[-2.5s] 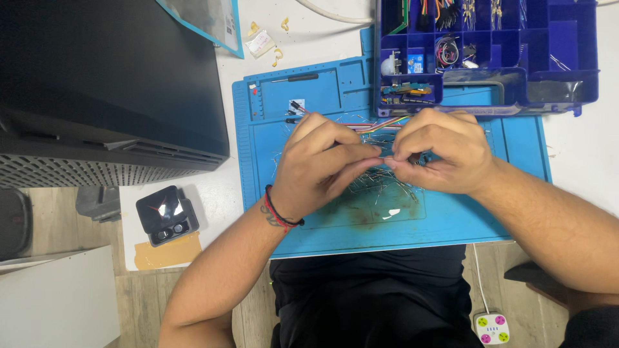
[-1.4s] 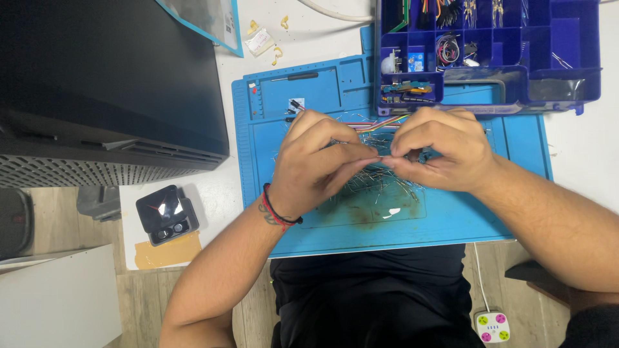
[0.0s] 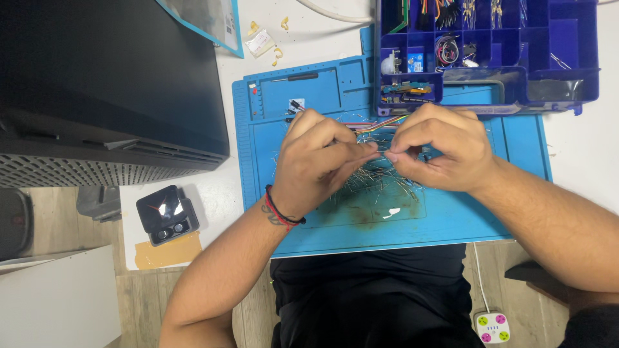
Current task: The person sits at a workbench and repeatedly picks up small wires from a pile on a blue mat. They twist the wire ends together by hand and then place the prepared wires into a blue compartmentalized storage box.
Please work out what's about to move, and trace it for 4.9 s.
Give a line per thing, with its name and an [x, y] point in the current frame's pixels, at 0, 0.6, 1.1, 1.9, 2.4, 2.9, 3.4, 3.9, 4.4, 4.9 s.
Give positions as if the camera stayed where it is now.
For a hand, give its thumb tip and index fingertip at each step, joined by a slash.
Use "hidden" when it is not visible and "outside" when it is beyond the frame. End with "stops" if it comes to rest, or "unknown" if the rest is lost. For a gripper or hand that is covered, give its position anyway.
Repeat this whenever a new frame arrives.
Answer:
small resistor with thin wire leads: hidden hidden hidden hidden hidden hidden [374, 150] [377, 151] [384, 157] [386, 161]
left hand: [374, 152]/[372, 150] [366, 136]/[363, 124] [354, 138]/[359, 131] [341, 153]/[361, 151] [341, 151]/[349, 150] [353, 150]/[354, 154] [369, 155]/[362, 143] [373, 155]/[377, 140] [378, 158]/[380, 153] [382, 161]/[382, 158]
right hand: [386, 146]/[395, 152] [521, 10]/[515, 14] [524, 7]/[529, 23] [428, 95]/[414, 92] [421, 103]/[408, 101] [414, 114]/[400, 111] [379, 154]/[378, 142] [381, 147]/[384, 149] [382, 152]/[390, 154] [381, 155]/[390, 159]

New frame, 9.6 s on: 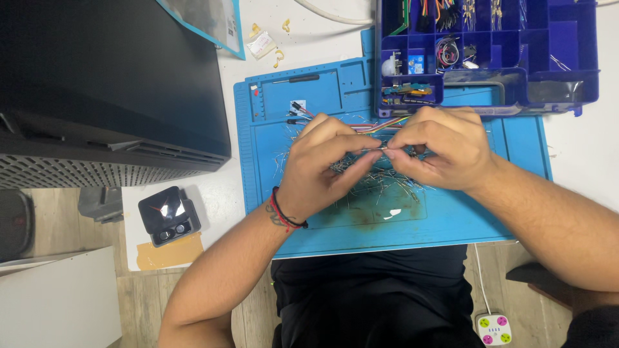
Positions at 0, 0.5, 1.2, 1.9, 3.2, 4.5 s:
left hand: [377, 152]/[383, 144] [377, 152]/[380, 149] [379, 156]/[383, 148] [378, 154]/[383, 147] [386, 163]/[386, 159] [379, 157]/[385, 154]

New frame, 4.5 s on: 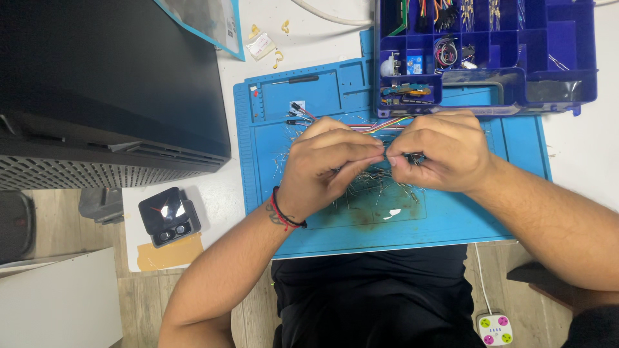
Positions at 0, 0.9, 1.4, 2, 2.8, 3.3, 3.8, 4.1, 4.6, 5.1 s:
left hand: [378, 157]/[384, 154] [377, 155]/[380, 154] [380, 156]/[378, 150] [380, 153]/[383, 144] [378, 156]/[382, 154] [370, 155]/[372, 156] [379, 160]/[379, 157] stops
right hand: [384, 149]/[391, 155] [385, 147]/[390, 150] [384, 146]/[388, 148] [382, 140]/[386, 144] [381, 150]/[389, 152] [395, 153]/[407, 154] [385, 156]/[394, 157] [386, 157]/[393, 160] [386, 158]/[394, 159] [385, 154]/[393, 155]

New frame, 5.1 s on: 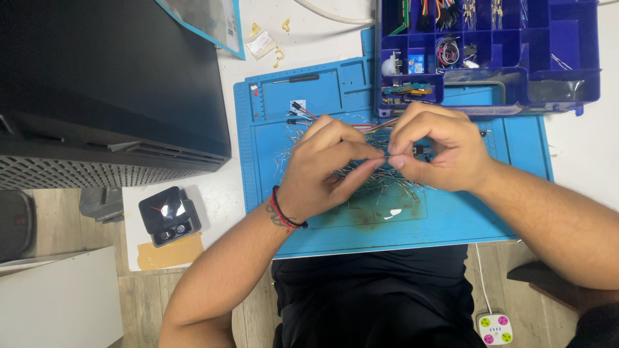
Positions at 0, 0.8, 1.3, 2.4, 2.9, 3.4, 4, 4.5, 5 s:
small resistor with thin wire leads: hidden hidden hidden hidden hidden hidden hidden [368, 148] [378, 138]
left hand: [380, 161]/[381, 156] [380, 157]/[383, 150] [378, 148]/[376, 133] [340, 170]/[351, 153] [316, 135]/[306, 148] [321, 152]/[324, 153] [329, 169]/[334, 162] [364, 153]/[368, 149] [372, 141]/[377, 136]
right hand: [386, 154]/[393, 155] [386, 155]/[391, 157] [527, 4]/[525, 15] [450, 73]/[431, 70] [353, 190]/[338, 164] [352, 176]/[360, 169] [353, 173]/[360, 171] [372, 147]/[373, 147] [372, 145]/[380, 136]

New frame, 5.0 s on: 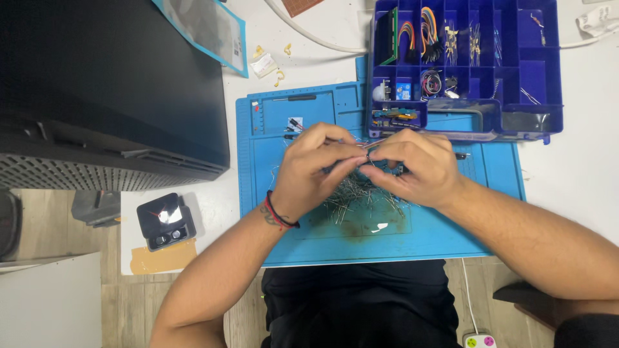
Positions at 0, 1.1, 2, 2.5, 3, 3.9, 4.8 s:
small resistor with thin wire leads: [368, 156] [369, 158] [368, 168] [367, 170] [367, 166] [367, 163] [489, 35]
left hand: [363, 157]/[367, 153] [360, 159]/[363, 155] [362, 164]/[359, 162] [364, 166]/[362, 162] [359, 163]/[359, 160] [358, 159]/[358, 156] [354, 155]/[350, 147]
right hand: [362, 161]/[371, 153] [370, 163]/[372, 162] [375, 163]/[373, 166] [371, 168]/[371, 171] [373, 161]/[373, 167] [375, 159]/[374, 165] [497, 46]/[498, 52]

